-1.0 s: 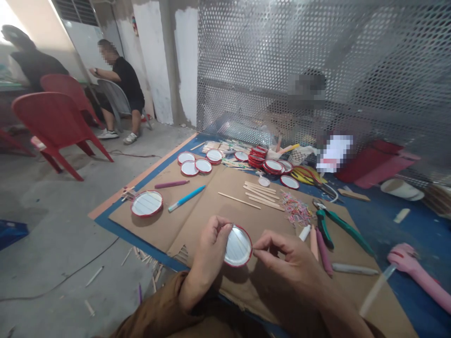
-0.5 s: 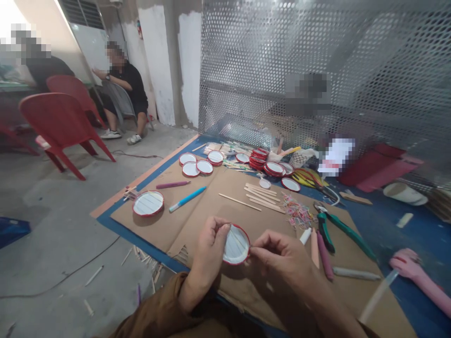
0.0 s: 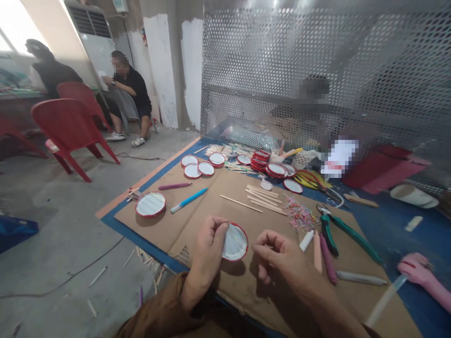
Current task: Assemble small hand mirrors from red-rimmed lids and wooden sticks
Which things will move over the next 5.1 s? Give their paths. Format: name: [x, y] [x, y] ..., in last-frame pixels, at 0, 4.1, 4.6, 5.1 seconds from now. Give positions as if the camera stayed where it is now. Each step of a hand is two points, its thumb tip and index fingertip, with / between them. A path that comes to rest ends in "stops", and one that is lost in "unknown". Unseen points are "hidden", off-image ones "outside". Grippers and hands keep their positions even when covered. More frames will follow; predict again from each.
red-rimmed round mirror lid: [234, 241] [253, 238] [243, 250] [240, 251]
left hand: [225, 222]/[226, 226] [246, 243]/[241, 215] [232, 227]/[236, 231] [230, 225]/[234, 231]
right hand: [249, 242]/[255, 251] [265, 232]/[269, 242] [253, 244]/[257, 251] [252, 244]/[256, 253]

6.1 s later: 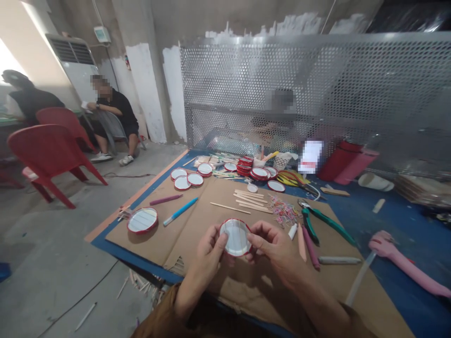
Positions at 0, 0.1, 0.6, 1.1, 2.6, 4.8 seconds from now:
left hand: [230, 231]/[232, 230] [229, 231]/[230, 228] [229, 243]/[231, 242] [228, 244]/[231, 242] [230, 246]/[236, 239] [235, 257]/[232, 222]
right hand: [246, 231]/[248, 238] [245, 233]/[247, 238] [246, 235]/[242, 235] [249, 238]/[243, 238] [245, 241]/[239, 244] [246, 233]/[251, 236]

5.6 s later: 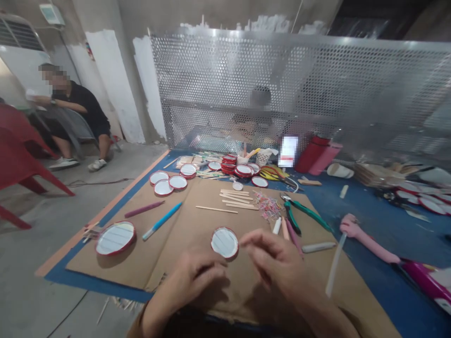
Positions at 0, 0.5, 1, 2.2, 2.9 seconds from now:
left hand: [219, 263]/[222, 268] [216, 258]/[221, 253] unknown

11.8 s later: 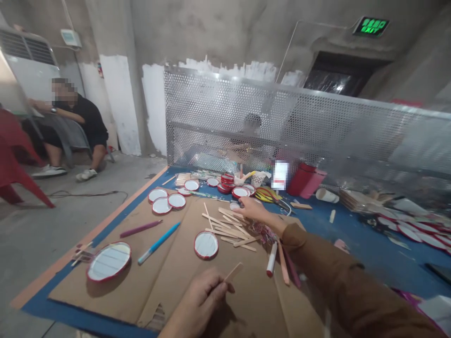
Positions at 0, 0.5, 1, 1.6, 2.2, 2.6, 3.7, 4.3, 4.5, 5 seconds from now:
flat wooden craft stick: [229, 276] [236, 284] [242, 290] [233, 274] [224, 280] [235, 270] [237, 267] [244, 279] stops
small white round lid: [235, 206] [240, 197] [213, 189] stops
white marker with red end: [272, 258] [272, 258] [272, 258] [272, 258] [271, 257] [278, 256] [295, 274] [281, 292] [278, 290] [283, 290]
left hand: [227, 280]/[232, 294] [230, 289]/[237, 301] [240, 295]/[237, 307] [228, 281]/[235, 298] [230, 274]/[228, 286] [242, 271]/[235, 282] [236, 278]/[238, 293] [242, 296]/[236, 313] stops
right hand: [235, 210]/[240, 206] [237, 200]/[239, 197] [212, 190]/[213, 186] [231, 188]/[232, 189] [276, 260]/[272, 260] [271, 250]/[269, 253] [279, 260]/[276, 257] [265, 279]/[260, 277] [262, 277]/[258, 275] [265, 275]/[262, 273]

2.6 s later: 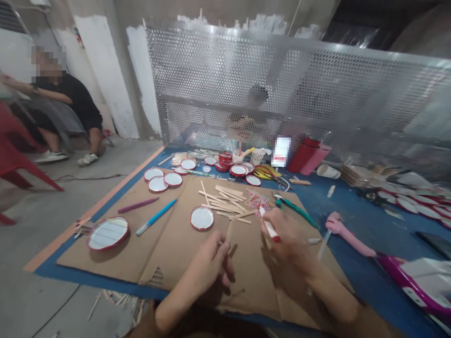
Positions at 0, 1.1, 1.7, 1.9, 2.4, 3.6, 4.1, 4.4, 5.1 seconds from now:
flat wooden craft stick: [228, 239] [230, 236] [237, 246] stops
white marker with red end: [268, 225] [282, 241] [267, 257] [264, 255] [269, 255] [262, 255] [263, 256] [262, 257] [266, 256]
left hand: [234, 240]/[228, 249] [228, 246]/[230, 258] [234, 260]/[228, 273] stops
right hand: [263, 222]/[262, 224] [270, 229]/[267, 228] [254, 246]/[250, 244] [252, 245]/[248, 243] [255, 243]/[252, 241] [251, 244]/[249, 242] [252, 244]/[248, 243] [251, 245]/[247, 243] [254, 242]/[252, 241]

